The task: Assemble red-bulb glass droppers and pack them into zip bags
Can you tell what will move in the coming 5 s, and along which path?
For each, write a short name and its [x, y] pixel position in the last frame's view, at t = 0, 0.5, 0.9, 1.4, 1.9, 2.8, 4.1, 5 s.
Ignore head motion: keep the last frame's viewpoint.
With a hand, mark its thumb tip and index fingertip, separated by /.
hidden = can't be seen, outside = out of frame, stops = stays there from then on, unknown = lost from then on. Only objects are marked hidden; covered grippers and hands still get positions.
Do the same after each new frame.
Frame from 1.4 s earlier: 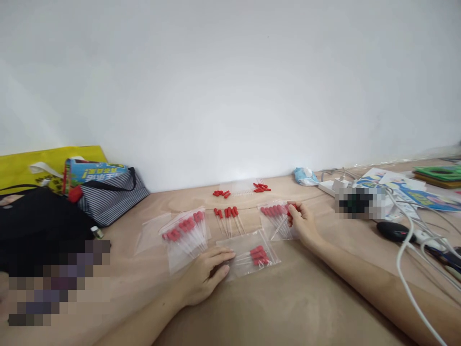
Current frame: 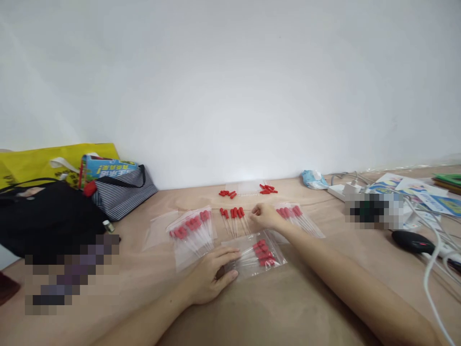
clear zip bag of droppers: [255, 255] [255, 257] [254, 254] [256, 254] [255, 255] [270, 220] [274, 220] [274, 220]
red-bulb glass dropper: [244, 220] [268, 221] [292, 223] [272, 233] [253, 248] hidden hidden hidden
red-bulb glass dropper: [240, 221] [240, 221] [240, 221] [240, 221] [240, 221] [240, 221] [245, 214] [285, 237]
empty clear zip bag: [161, 230] [161, 230] [161, 230] [161, 230] [161, 230] [161, 230] [159, 209] [257, 264]
left hand: [236, 274]/[245, 258] [235, 275]/[245, 258] [235, 274]/[244, 255] [234, 274]/[245, 255] [234, 274]/[243, 248] [232, 276]/[242, 265] [155, 209]/[158, 208] [244, 287]/[253, 261]

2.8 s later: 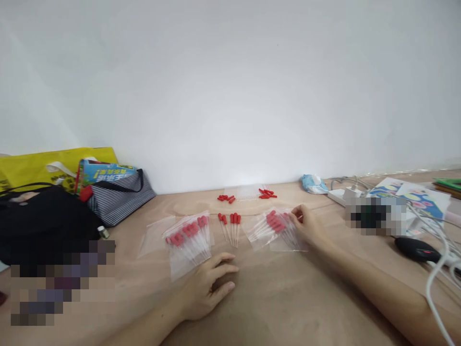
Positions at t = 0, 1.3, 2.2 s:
red-bulb glass dropper: [238, 228] [244, 220] [284, 245]
empty clear zip bag: [157, 235] [155, 214] [255, 275]
left hand: [230, 286]/[240, 274] [152, 215]/[155, 213] [242, 298]/[252, 270]
right hand: [288, 215]/[293, 219] [241, 221]/[243, 225] [283, 233]/[287, 223]

